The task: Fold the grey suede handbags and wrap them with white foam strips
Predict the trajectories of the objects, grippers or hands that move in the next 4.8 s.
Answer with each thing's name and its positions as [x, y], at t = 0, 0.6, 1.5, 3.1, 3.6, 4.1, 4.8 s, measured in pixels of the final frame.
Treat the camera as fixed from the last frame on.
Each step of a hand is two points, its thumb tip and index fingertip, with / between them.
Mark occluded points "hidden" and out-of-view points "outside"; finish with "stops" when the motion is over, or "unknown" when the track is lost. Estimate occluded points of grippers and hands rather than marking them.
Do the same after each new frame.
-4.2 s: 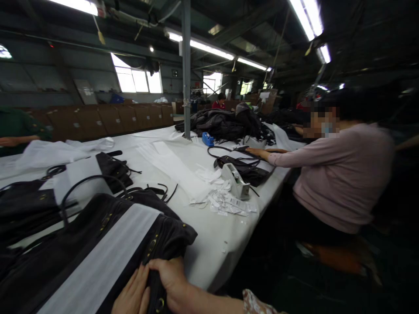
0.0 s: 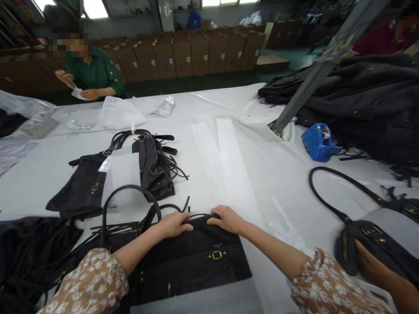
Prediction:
grey suede handbag with white foam strip: [193, 302] outside outside outside outside outside outside
left hand: [192, 226]/[189, 220] [219, 238]/[216, 232] [155, 255]/[165, 241] outside/[195, 297] outside/[215, 306] outside/[239, 312] outside
right hand: [209, 220]/[213, 219] [225, 235]/[232, 219] [228, 244]/[226, 225] [290, 233]/[276, 228] unknown

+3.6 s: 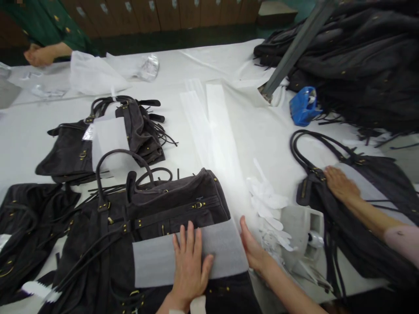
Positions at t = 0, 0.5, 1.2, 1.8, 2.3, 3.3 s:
left hand: [206, 250]/[200, 228] [219, 253]/[218, 231] [150, 257]/[152, 248] [155, 258]/[153, 252] [164, 255]/[160, 243] [149, 296]/[151, 273]

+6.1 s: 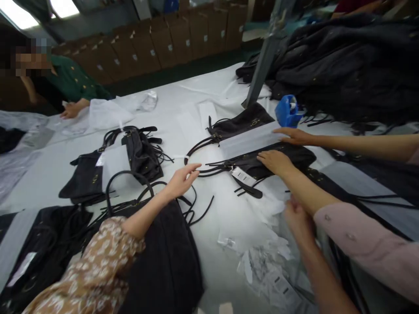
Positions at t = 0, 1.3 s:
left hand: [199, 171]/[201, 165] [139, 236]/[136, 223]
right hand: [258, 206]/[248, 202] [137, 231]/[132, 218]

